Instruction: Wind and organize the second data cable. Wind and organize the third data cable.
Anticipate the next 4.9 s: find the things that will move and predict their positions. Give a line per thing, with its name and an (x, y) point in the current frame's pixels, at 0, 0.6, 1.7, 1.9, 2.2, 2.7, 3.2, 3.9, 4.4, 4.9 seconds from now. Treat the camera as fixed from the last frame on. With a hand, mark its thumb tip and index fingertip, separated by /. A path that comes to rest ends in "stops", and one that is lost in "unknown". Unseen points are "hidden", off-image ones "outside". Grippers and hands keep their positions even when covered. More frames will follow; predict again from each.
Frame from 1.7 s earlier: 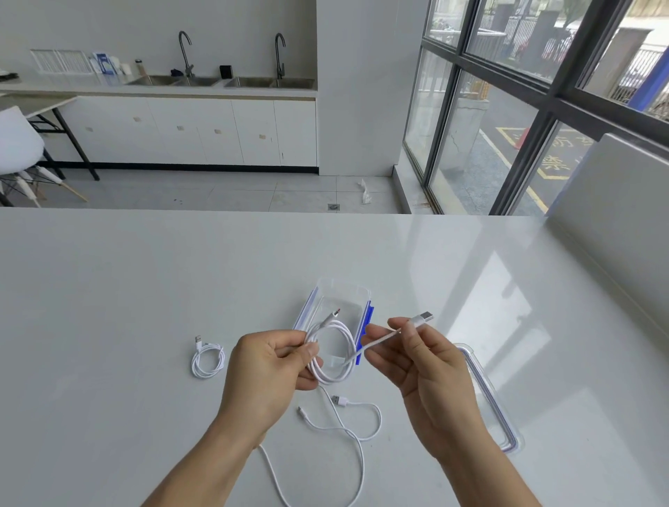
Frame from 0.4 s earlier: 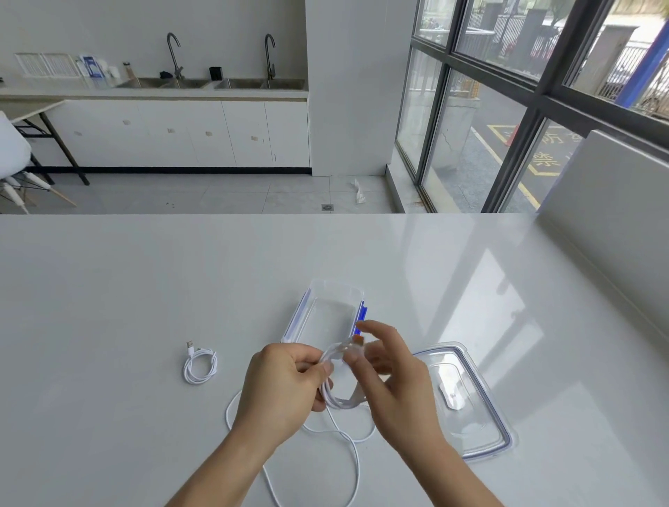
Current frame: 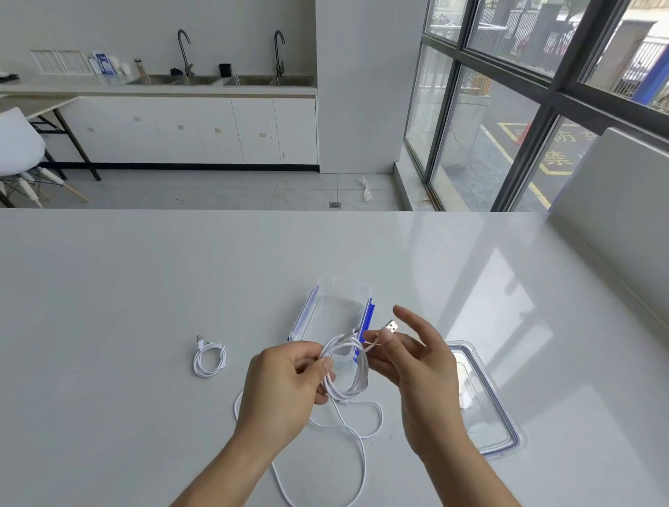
white data cable: (345, 366) (349, 374) (318, 376) (299, 381) (279, 382) (257, 398) (236, 404) (180, 401) stops
left hand: (323, 358)/(332, 364) (333, 368)/(337, 374) (305, 370)/(307, 378) (286, 376)/(289, 381) (267, 380)/(271, 381) (244, 394)/(248, 395) (220, 402)/(222, 396) (162, 413)/(161, 402) (160, 406)/(166, 394) (190, 418)/(197, 401)
right hand: (381, 330)/(389, 313) (370, 337)/(361, 323) (338, 370)/(333, 366) (312, 377)/(309, 372) (293, 375)/(291, 360) (268, 385)/(266, 375) (251, 398)/(243, 392) (195, 392)/(187, 389) (204, 394)/(189, 398) (267, 400)/(260, 394)

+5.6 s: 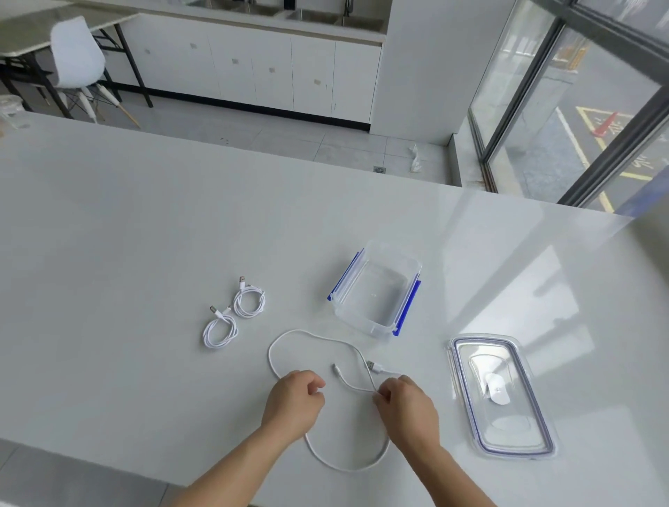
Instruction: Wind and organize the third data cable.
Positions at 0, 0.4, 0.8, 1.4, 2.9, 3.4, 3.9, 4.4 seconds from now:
white data cable: (334, 395) (332, 392) (321, 397) (376, 347) (508, 344) (533, 290) (516, 360) (548, 301)
left hand: (316, 392)/(323, 382) (329, 347)/(326, 370) (380, 341)/(370, 371) (358, 311)/(373, 310) (381, 300)/(401, 322) (381, 277)/(422, 286) (413, 347)/(414, 382) (388, 321)/(416, 313)
right hand: (382, 392)/(384, 401) (368, 391)/(365, 391) (373, 396)/(365, 396) (368, 385)/(364, 355) (410, 301)/(410, 298) (374, 355)/(384, 364) (417, 324)/(419, 326) (394, 325)/(394, 331)

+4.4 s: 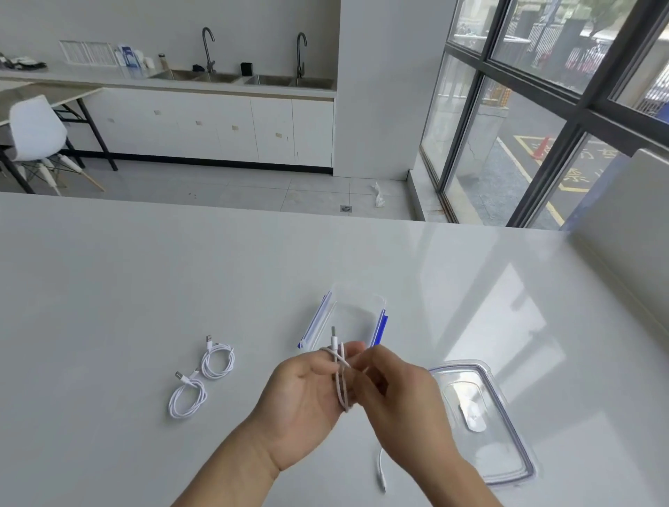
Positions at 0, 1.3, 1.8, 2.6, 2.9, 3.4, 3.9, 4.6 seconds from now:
white data cable: (342, 378) (336, 405) (331, 365) (345, 399) (329, 366) (337, 361) (339, 374) (346, 377)
left hand: (344, 368)/(371, 355) (338, 350)/(368, 404) (277, 309)/(350, 325) (343, 340)/(377, 395) (288, 316)/(351, 336) (320, 321)/(360, 325) (347, 372)/(345, 364) (366, 376)/(379, 378)
right hand: (352, 371)/(351, 377) (355, 359)/(370, 376) (338, 416)/(342, 430) (348, 347)/(360, 357) (347, 359)/(345, 367) (349, 395)/(349, 394) (361, 374)/(351, 370) (353, 382)/(344, 373)

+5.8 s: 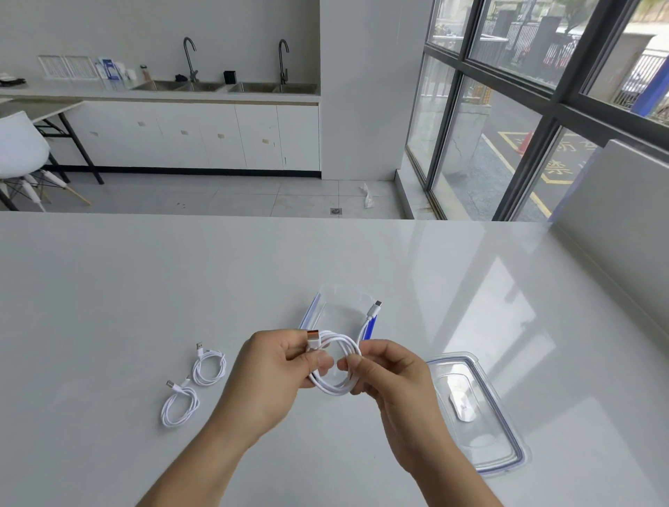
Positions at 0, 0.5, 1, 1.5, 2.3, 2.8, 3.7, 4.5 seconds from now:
white data cable: (336, 363) (341, 349) (349, 362) (343, 363) (349, 360) (356, 377) (338, 384) (338, 393)
left hand: (322, 356)/(337, 354) (326, 338)/(333, 352) (338, 343)/(346, 355) (331, 347)/(340, 357) (333, 348)/(342, 358) (343, 361)/(354, 364) (325, 368)/(334, 378) (330, 375)/(340, 380)
right hand: (351, 363)/(347, 357) (386, 341)/(371, 346) (360, 368)/(352, 369) (366, 375)/(353, 335) (404, 336)/(406, 334) (365, 369)/(359, 359) (340, 379)/(341, 358) (345, 367)/(346, 360)

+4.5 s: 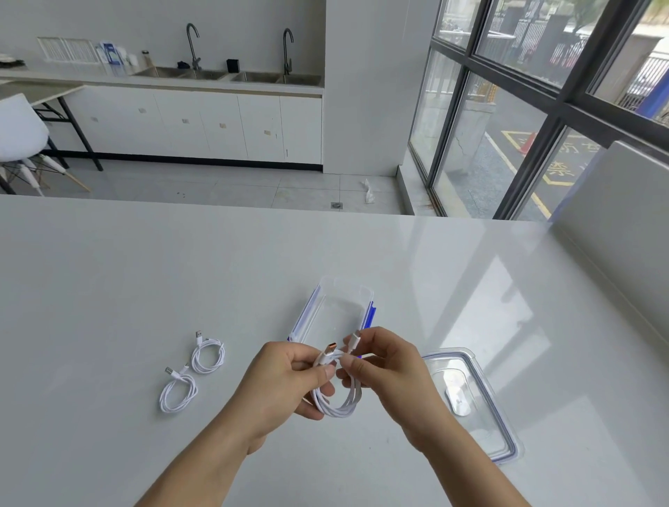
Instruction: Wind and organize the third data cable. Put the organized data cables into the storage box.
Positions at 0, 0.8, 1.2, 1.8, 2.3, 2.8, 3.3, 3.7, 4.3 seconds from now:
white data cable: (178, 392) (178, 392) (178, 392) (178, 392) (175, 384) (179, 388) (182, 384) (225, 343) (293, 316)
white data cable: (337, 383) (326, 382) (322, 386) (311, 368) (289, 349) (285, 342) (292, 337) (321, 319) (339, 296)
left hand: (329, 365)/(339, 370) (323, 362)/(331, 370) (319, 365)/(328, 372) (254, 366)/(261, 368) (176, 383)/(163, 384) (161, 397)/(164, 402) (167, 401)/(174, 395) (216, 357)/(222, 349) (277, 326)/(284, 319)
right hand: (344, 357)/(345, 351) (340, 358)/(328, 362) (332, 367)/(328, 374) (322, 354)/(318, 365) (301, 338)/(297, 350) (296, 331)/(291, 339) (301, 327)/(296, 333) (331, 311)/(329, 320) (350, 287)/(352, 298)

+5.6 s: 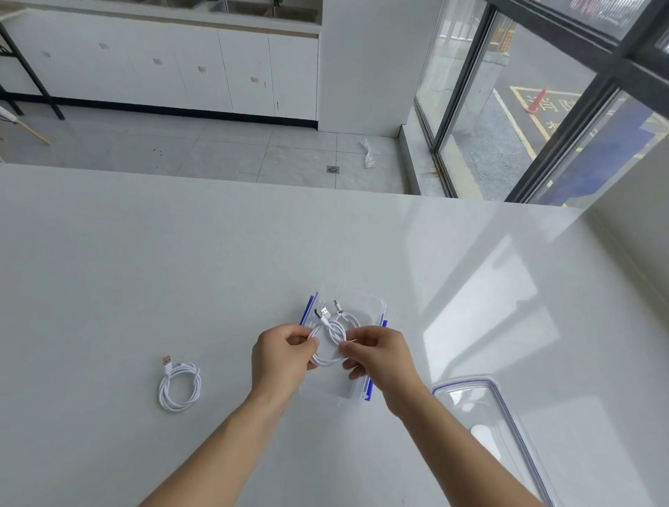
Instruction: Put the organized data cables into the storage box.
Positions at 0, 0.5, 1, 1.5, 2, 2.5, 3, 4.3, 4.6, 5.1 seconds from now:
white data cable: (327, 341) (341, 344) (341, 382) stops
white data cable: (180, 386) (180, 386) (180, 386) (180, 386) (180, 386) (180, 386) (176, 388) (245, 357) (331, 338) (337, 332)
left hand: (315, 340)/(317, 335) (294, 352)/(299, 362) (307, 374)/(310, 378) (308, 374)/(308, 371) (266, 375)/(268, 361) (143, 412)/(130, 396) (146, 412)/(135, 393) (148, 413)/(133, 393) (150, 416)/(132, 395) (216, 390)/(197, 367)
right hand: (343, 350)/(343, 346) (360, 340)/(353, 340) (364, 363)/(357, 372) (367, 369)/(362, 370) (354, 358)/(351, 364) (233, 363)/(233, 372) (186, 377)/(208, 363) (269, 343)/(270, 342) (351, 328)/(353, 327) (358, 323)/(355, 321)

